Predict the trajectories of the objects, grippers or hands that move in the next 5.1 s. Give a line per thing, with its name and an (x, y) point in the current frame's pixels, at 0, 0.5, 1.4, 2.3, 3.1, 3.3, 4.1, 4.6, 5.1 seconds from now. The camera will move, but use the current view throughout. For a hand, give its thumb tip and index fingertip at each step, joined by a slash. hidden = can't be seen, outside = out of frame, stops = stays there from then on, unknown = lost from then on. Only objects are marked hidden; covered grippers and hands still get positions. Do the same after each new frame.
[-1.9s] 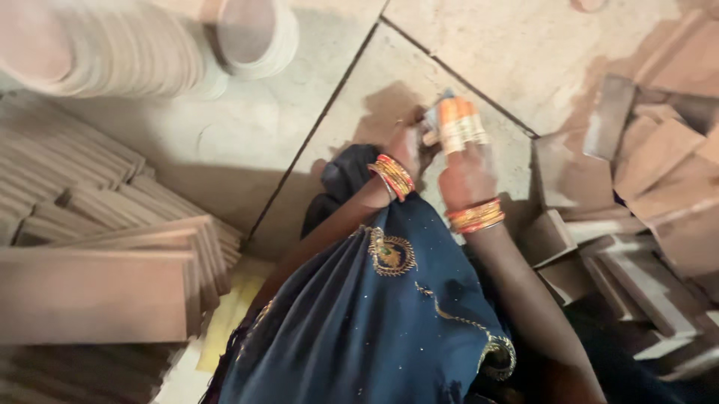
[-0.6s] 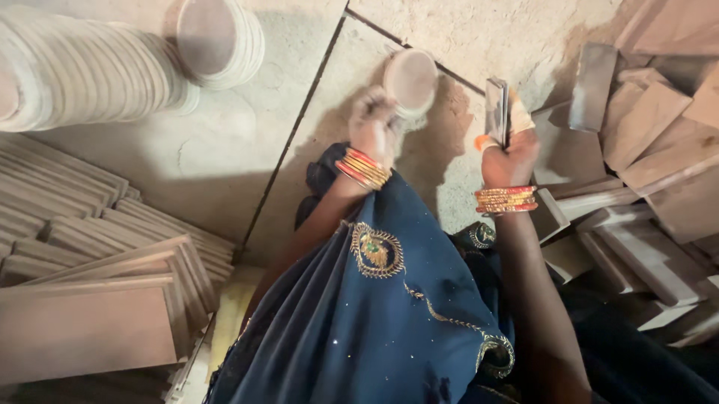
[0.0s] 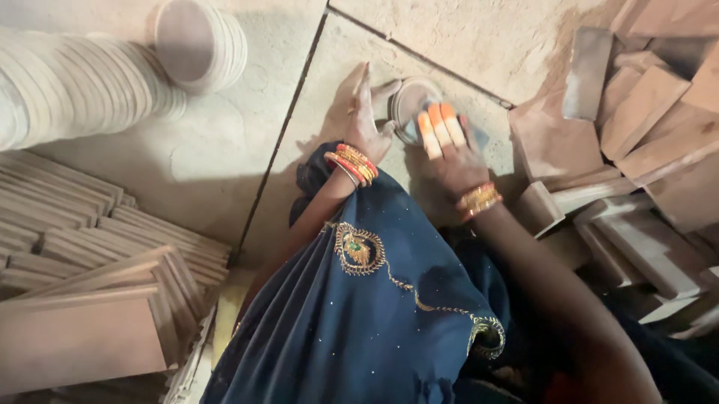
folded grey sandpaper: (445, 132) (449, 142) (495, 127) (477, 132) (478, 135) (476, 136) (461, 73) outside (404, 39)
small stack of round stone discs: (415, 108) (418, 107) (423, 105) (186, 42) (195, 34) (187, 28) (173, 24) stops
left hand: (391, 124)/(364, 65) (393, 119)/(360, 57) (430, 149)/(429, 75) (232, 53)/(142, 45) (229, 66)/(167, 17) (224, 83)/(154, 10) (264, 41)/outside outside outside
right hand: (421, 144)/(423, 111) (428, 152)/(423, 125) (500, 149)/(499, 128) (485, 151)/(483, 138) (481, 152)/(482, 138) (480, 152)/(483, 132) (465, 87)/(459, 63) outside (400, 33)/(408, 32)

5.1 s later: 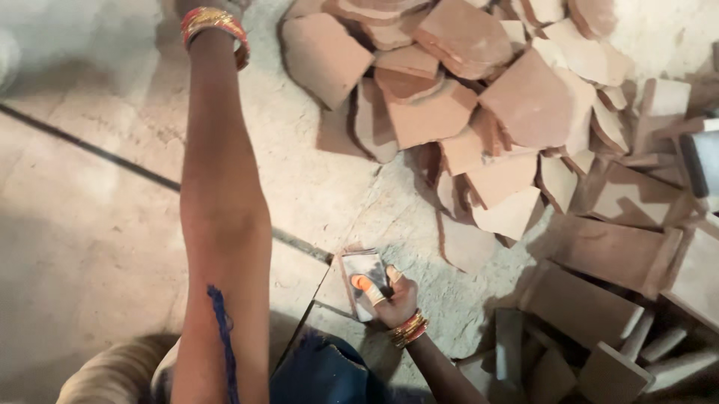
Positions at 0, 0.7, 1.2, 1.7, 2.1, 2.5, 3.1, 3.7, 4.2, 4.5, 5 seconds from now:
folded grey sandpaper: (365, 283) (359, 282) outside outside (390, 347) (377, 387) (372, 347) (372, 375) (366, 385) (365, 354) (374, 360)
small stack of round stone discs: hidden (327, 108) (338, 236) (344, 316) (348, 361) (347, 349) (338, 344) (343, 344) (345, 348) (337, 348) (344, 339)
left hand: (257, 40)/(203, 4) (351, 168)/(304, 65) unknown
right hand: (362, 280)/(368, 275) (349, 274)/(359, 272) (434, 401)/(432, 390) outside (388, 356)/(389, 342) (351, 385)/(337, 363) (341, 358)/(328, 329) (347, 373)/(337, 353) (342, 385)/(324, 367) (342, 363)/(321, 337) (365, 376)/(374, 351)

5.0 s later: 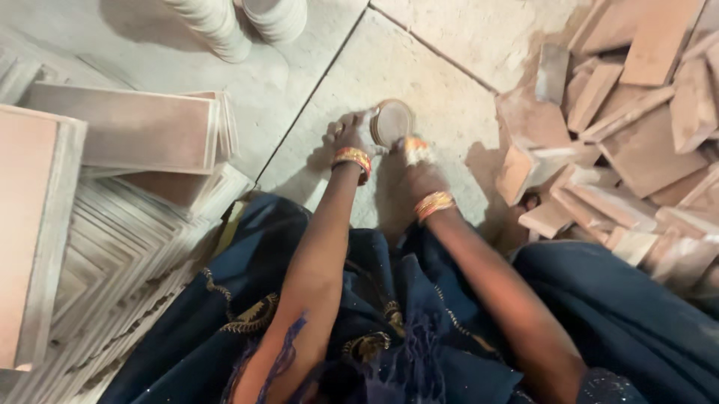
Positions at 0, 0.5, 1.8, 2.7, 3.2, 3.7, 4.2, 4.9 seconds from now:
folded grey sandpaper: (416, 151) (419, 149) (415, 159) (405, 162) (415, 134) (419, 143) (422, 158) (422, 133)
left hand: (392, 152)/(369, 102) (388, 167)/(382, 94) (383, 189)/(379, 102) (380, 177)/(378, 98) (377, 171)/(382, 104) (379, 148)/(383, 97) (379, 144)/(386, 90) (378, 163)/(382, 99)
right hand: (406, 165)/(416, 144) (407, 136)/(425, 135) (406, 151)/(421, 152) (402, 147)/(414, 147) (407, 124)/(420, 124) (415, 145)/(419, 151) (410, 145)/(428, 144) (407, 118)/(425, 114)

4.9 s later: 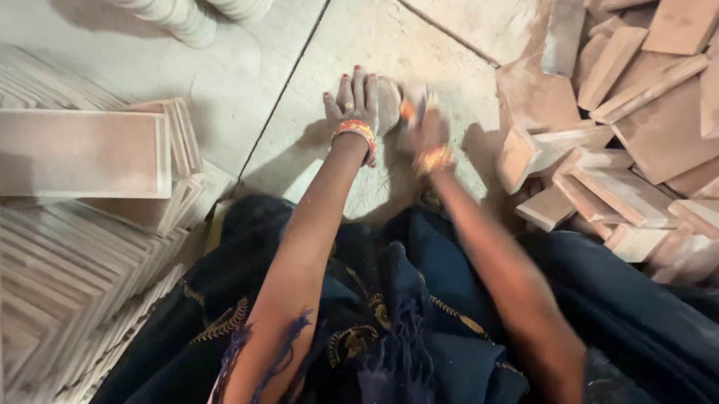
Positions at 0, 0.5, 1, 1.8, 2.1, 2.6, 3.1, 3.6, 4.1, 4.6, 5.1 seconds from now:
folded grey sandpaper: (416, 110) (412, 131) (408, 114) (412, 126) (412, 114) (415, 124) (415, 139) (420, 119) (417, 97) (411, 106) (405, 85)
left hand: (371, 143)/(371, 71) (386, 141)/(387, 70) (391, 134)/(373, 69) (385, 127)/(374, 62) (389, 134)/(372, 61) (379, 127)/(372, 70) (371, 118)/(372, 66) (388, 137)/(371, 72) (391, 141)/(372, 76) (391, 136)/(371, 70) (393, 112)/(355, 67)
right hand: (398, 94)/(418, 88) (392, 119)/(420, 115) (396, 105)/(417, 111) (398, 106)/(414, 104) (394, 95)/(415, 93) (400, 111)/(418, 109) (405, 127)/(408, 129) (407, 107)/(427, 100) (421, 87)/(422, 82) (407, 94)/(417, 96) (383, 76)/(409, 64)

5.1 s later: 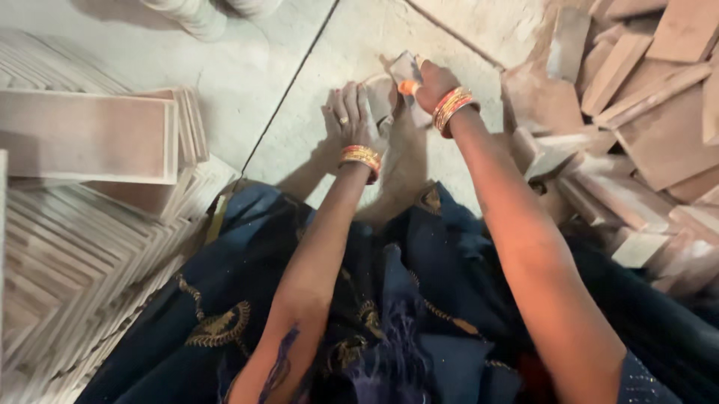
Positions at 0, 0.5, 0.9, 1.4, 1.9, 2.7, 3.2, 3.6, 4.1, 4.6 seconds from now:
folded grey sandpaper: (410, 86) (413, 123) (396, 76) (420, 112) (409, 89) (424, 127) (409, 132) (410, 99) (396, 136) (411, 127)
left hand: (398, 113)/(361, 68) (394, 128)/(372, 77) (394, 126)/(373, 76) (394, 124)/(374, 65) (392, 128)/(374, 73) (381, 129)/(377, 68) (380, 138)/(374, 66) (388, 130)/(376, 70) (385, 128)/(375, 63) (382, 134)/(382, 61)
right hand: (390, 77)/(415, 66) (402, 107)/(417, 109) (403, 74)/(401, 68) (405, 100)/(422, 97) (420, 89)/(414, 84) (402, 115)/(427, 106) (394, 119)/(418, 115) (396, 77)/(413, 77) (394, 120)/(408, 121) (402, 113)/(421, 114)

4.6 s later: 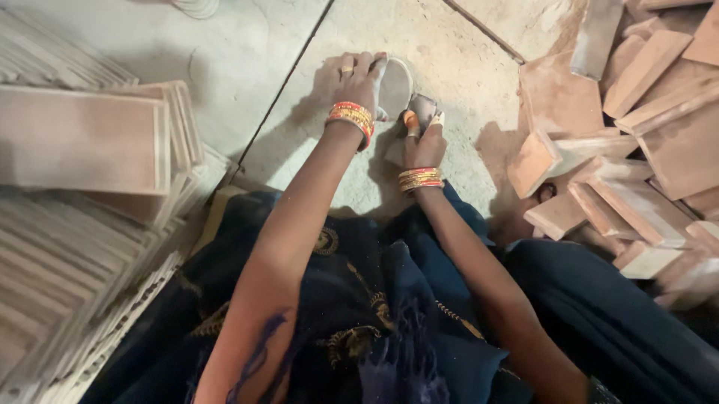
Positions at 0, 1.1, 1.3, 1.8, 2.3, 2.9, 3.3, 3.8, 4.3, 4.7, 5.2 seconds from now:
folded grey sandpaper: (419, 118) (400, 64) (402, 105) (416, 115) (424, 79) (425, 80) (423, 74) (409, 111) (416, 63) (405, 117) (428, 87)
left hand: (387, 123)/(390, 43) (376, 88)/(381, 30) (379, 95)/(381, 38) (393, 115)/(395, 30) (404, 110)/(392, 23) (385, 82)/(391, 39) (388, 74)/(390, 46) (391, 62)/(386, 50) (393, 94)/(382, 47) stops
right hand: (410, 102)/(430, 104) (410, 77)/(401, 71) (412, 112)/(408, 90) (412, 88)/(421, 83) (420, 64)/(426, 57) (400, 62)/(427, 63) (415, 60)/(421, 56) (408, 89)/(423, 91) (410, 51)/(414, 42) (402, 93)/(424, 77) (408, 66)/(428, 62)

